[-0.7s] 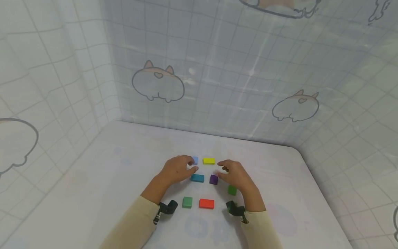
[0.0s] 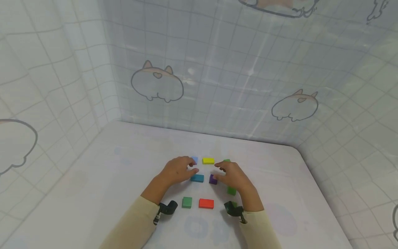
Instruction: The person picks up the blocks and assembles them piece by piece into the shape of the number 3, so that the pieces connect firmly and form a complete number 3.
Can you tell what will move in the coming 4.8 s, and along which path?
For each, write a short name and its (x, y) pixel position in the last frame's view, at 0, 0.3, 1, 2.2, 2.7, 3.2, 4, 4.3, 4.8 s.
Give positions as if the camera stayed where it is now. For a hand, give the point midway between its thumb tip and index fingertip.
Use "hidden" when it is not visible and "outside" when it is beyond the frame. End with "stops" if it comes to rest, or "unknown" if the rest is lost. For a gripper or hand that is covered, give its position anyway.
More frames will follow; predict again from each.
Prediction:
left hand: (191, 170) (192, 172) (193, 178) (191, 180) (189, 179) stops
right hand: (208, 173) (208, 176) (208, 179) (209, 182) stops

